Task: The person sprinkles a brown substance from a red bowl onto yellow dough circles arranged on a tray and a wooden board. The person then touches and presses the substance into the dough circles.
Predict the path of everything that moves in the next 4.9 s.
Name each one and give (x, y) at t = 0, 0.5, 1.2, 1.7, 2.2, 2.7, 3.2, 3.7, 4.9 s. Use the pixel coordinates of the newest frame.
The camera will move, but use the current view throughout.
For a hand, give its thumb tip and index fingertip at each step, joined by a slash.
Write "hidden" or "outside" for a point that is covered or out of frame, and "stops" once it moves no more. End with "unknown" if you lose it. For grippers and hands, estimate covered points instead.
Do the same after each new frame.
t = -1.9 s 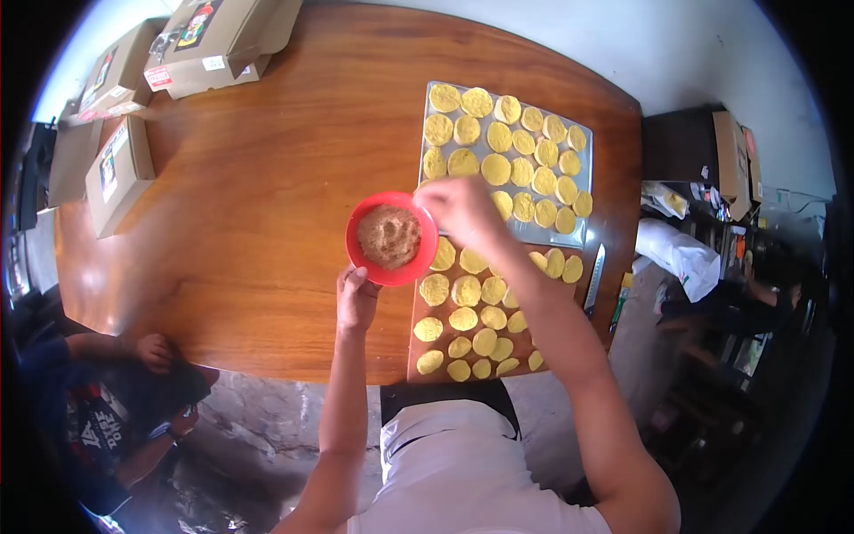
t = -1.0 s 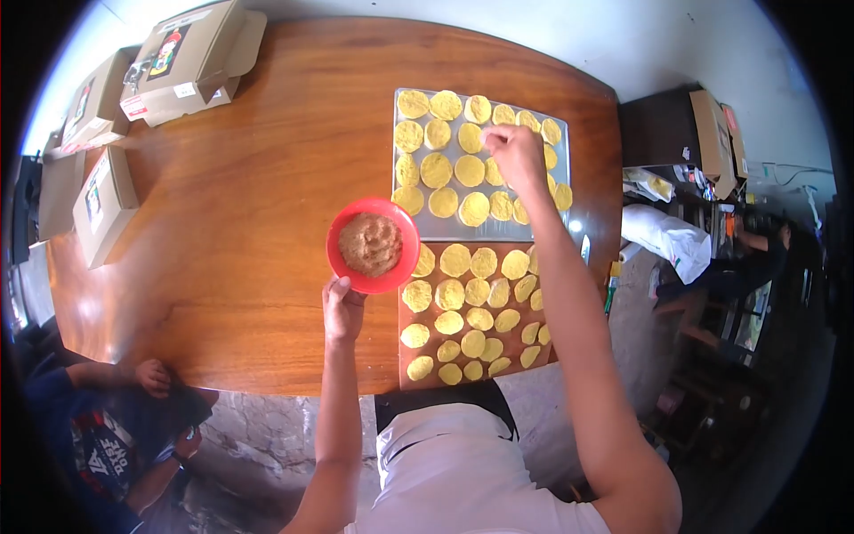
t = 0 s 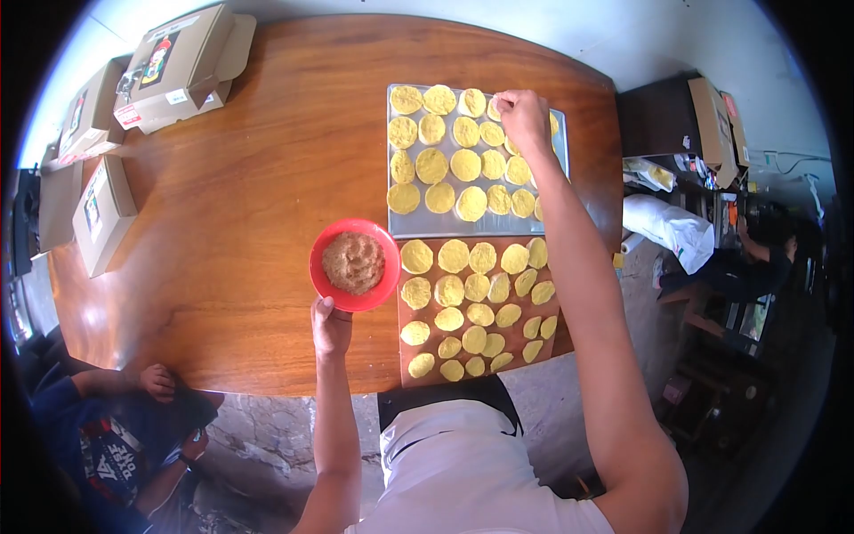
red bowl of brown sugar: (355, 264) (358, 266) (355, 263) (356, 264) (359, 267) (356, 277) (399, 322) (472, 308) (506, 266)
left hand: (327, 298)/(336, 273) (330, 298)/(339, 274) (327, 296)/(338, 272) (329, 297)/(338, 271) (333, 299)/(341, 273) (331, 314)/(336, 285) (387, 369)/(377, 334) (457, 356)/(451, 326) (487, 307)/(487, 285)
right hand: (500, 100)/(505, 105) (506, 117)/(505, 120) (497, 101)/(497, 104) (527, 117)/(527, 116) (528, 120)/(526, 122) (523, 115)/(522, 113) (521, 119)/(517, 120) (551, 123)/(546, 122) (570, 146)/(566, 145)

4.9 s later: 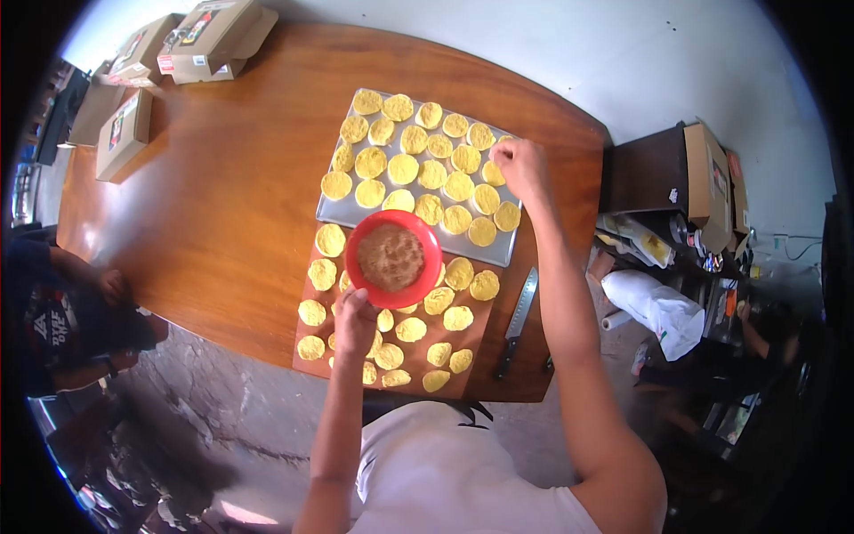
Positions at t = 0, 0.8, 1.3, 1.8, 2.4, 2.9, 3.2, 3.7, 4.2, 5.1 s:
red bowl of brown sugar: (394, 259) (356, 281) (360, 278) (362, 273) (366, 269) (408, 241) (412, 238) (401, 245) (391, 256) (449, 269)
left hand: (358, 291)/(371, 274) (327, 314)/(335, 290) (331, 311)/(337, 285) (333, 305)/(338, 280) (336, 301)/(345, 277) (379, 270)/(390, 253) (385, 267)/(395, 250) (372, 273)/(381, 261) (364, 284)/(374, 271) (417, 292)/(427, 280)
right hand: (497, 154)/(494, 154) (493, 142)/(494, 141) (498, 137)/(497, 135) (488, 142)/(483, 142) (483, 136)/(483, 134) (427, 248)/(428, 248) (438, 233)/(435, 231) (484, 136)/(483, 135) (485, 142)/(484, 141) (485, 252)/(483, 248)

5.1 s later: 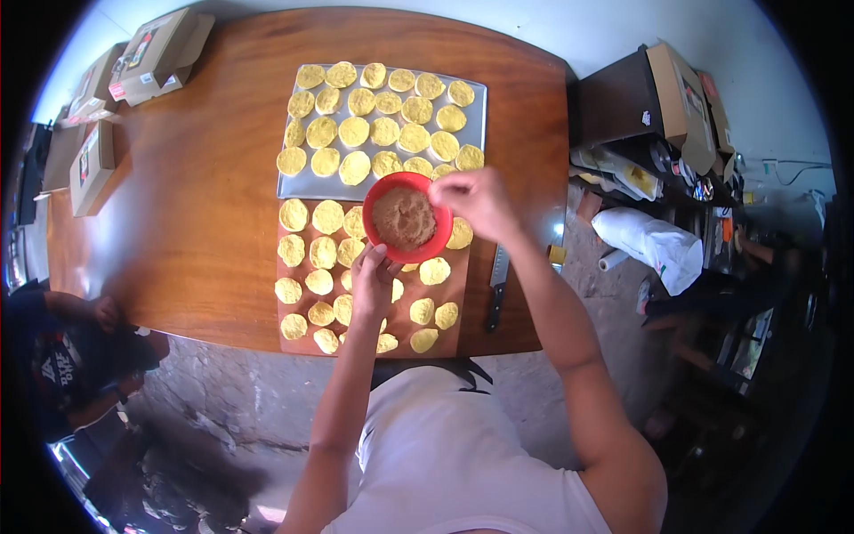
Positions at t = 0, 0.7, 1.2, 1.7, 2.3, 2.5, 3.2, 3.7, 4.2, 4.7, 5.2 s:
red bowl of brown sugar: (407, 218) (387, 231) (363, 238) (352, 241) (360, 238) (359, 238) (354, 233) (359, 231) (361, 225) (402, 206) (408, 202)
left hand: (378, 246)/(388, 233) (355, 262)/(370, 247) (333, 271)/(346, 259) (324, 275)/(335, 253) (331, 273)/(342, 253) (330, 271)/(342, 251) (327, 266)/(339, 248) (330, 264)/(342, 248) (332, 256)/(344, 240) (374, 235)/(384, 220) (382, 228)/(394, 216)
right hand: (437, 192)/(435, 188) (474, 91)/(472, 91) (467, 94)/(465, 92) (480, 101)/(476, 101) (481, 94)/(477, 92) (472, 91)/(471, 90) (466, 103)/(463, 102) (474, 109)/(469, 106) (462, 104)/(460, 101) (425, 194)/(427, 195) (417, 198)/(416, 197)

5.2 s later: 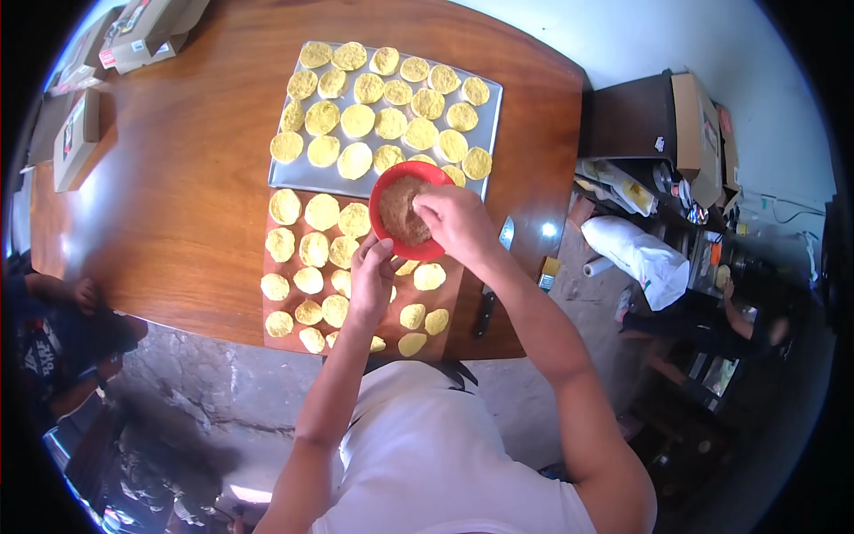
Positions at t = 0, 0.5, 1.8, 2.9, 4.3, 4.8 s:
red bowl of brown sugar: (415, 211) (413, 197) (358, 240) (358, 245) (225, 269) (214, 259)
left hand: (385, 238)/(398, 224) (381, 228)/(391, 210) (324, 276)/(336, 253) (326, 280)/(338, 260) (207, 307)/(220, 285) (196, 294)/(207, 278)
right hand: (426, 208)/(424, 207) (488, 110)/(488, 108) (472, 106)/(471, 103) (485, 118)/(485, 115) (285, 107)/(286, 109) (284, 100)/(285, 101)

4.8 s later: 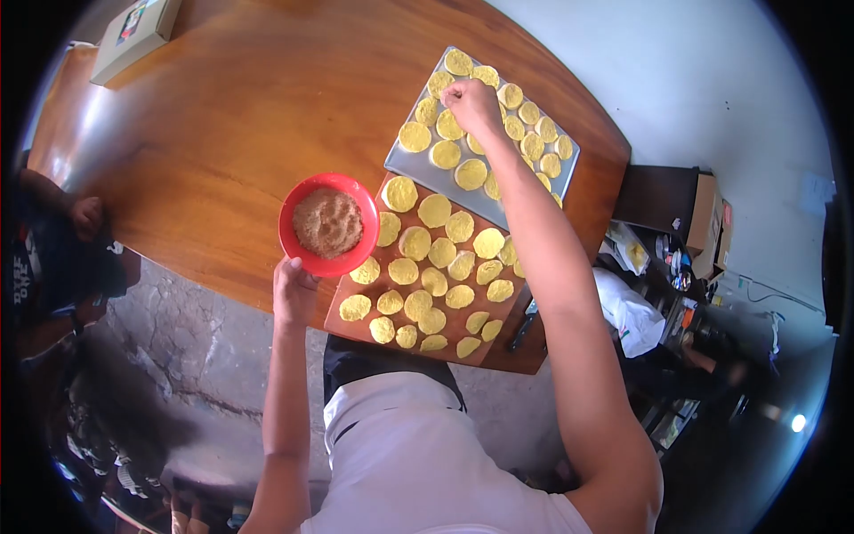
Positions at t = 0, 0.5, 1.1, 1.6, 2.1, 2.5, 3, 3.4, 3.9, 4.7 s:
red bowl of brown sugar: (328, 224) (329, 214) (338, 204) (362, 180) (392, 171) (384, 154) (374, 171) (365, 173) (366, 182) (367, 182)
left hand: (294, 257)/(310, 243) (294, 244)/(309, 231) (304, 233)/(318, 219) (334, 210)/(346, 193) (366, 199)/(376, 184) (358, 180)/(369, 168) (346, 199)/(356, 184) (336, 202)/(347, 187) (337, 207)/(348, 193) (337, 208)/(348, 195)
right hand: (446, 96)/(444, 97) (449, 91)/(446, 93) (448, 91)/(449, 93) (396, 156)/(396, 158) (406, 169)/(406, 170) (444, 108)/(445, 108) (448, 92)/(447, 92) (470, 96)/(470, 97) (484, 112)/(485, 112) (489, 109)/(490, 110)

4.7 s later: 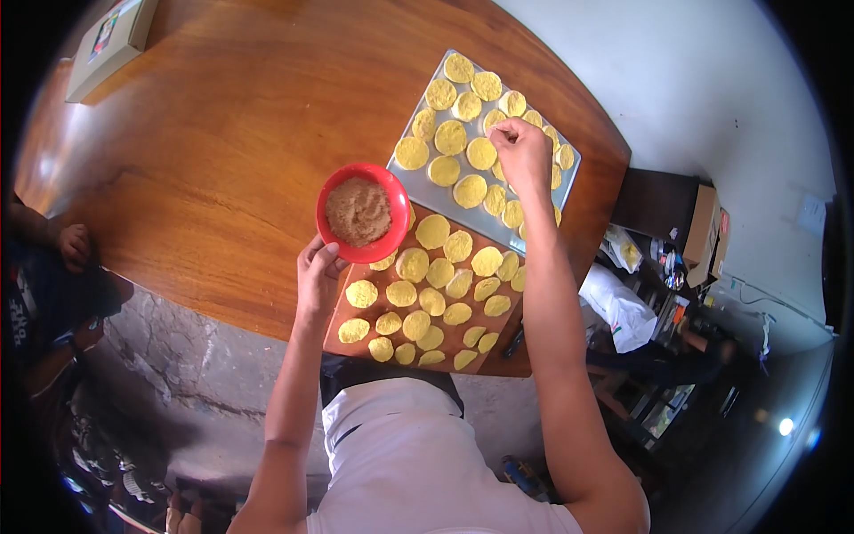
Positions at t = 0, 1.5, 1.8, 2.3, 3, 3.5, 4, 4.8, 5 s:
red bowl of brown sugar: (363, 212) (409, 175) (384, 183) (347, 193) (327, 203) (332, 206) (333, 206) (346, 204) (369, 211)
left hand: (332, 243)/(343, 225) (382, 203)/(388, 188) (356, 211)/(364, 194) (314, 223)/(328, 207) (293, 236)/(308, 222) (299, 236)/(314, 225) (299, 235)/(314, 223) (310, 238)/(325, 221) (331, 241)/(346, 221)
right hand: (494, 130)/(495, 130) (466, 143)/(467, 139) (475, 124)/(473, 125) (467, 124)/(466, 122) (461, 139)/(460, 136) (475, 140)/(475, 138) (471, 135)/(471, 133) (476, 120)/(475, 119) (461, 149)/(459, 146)

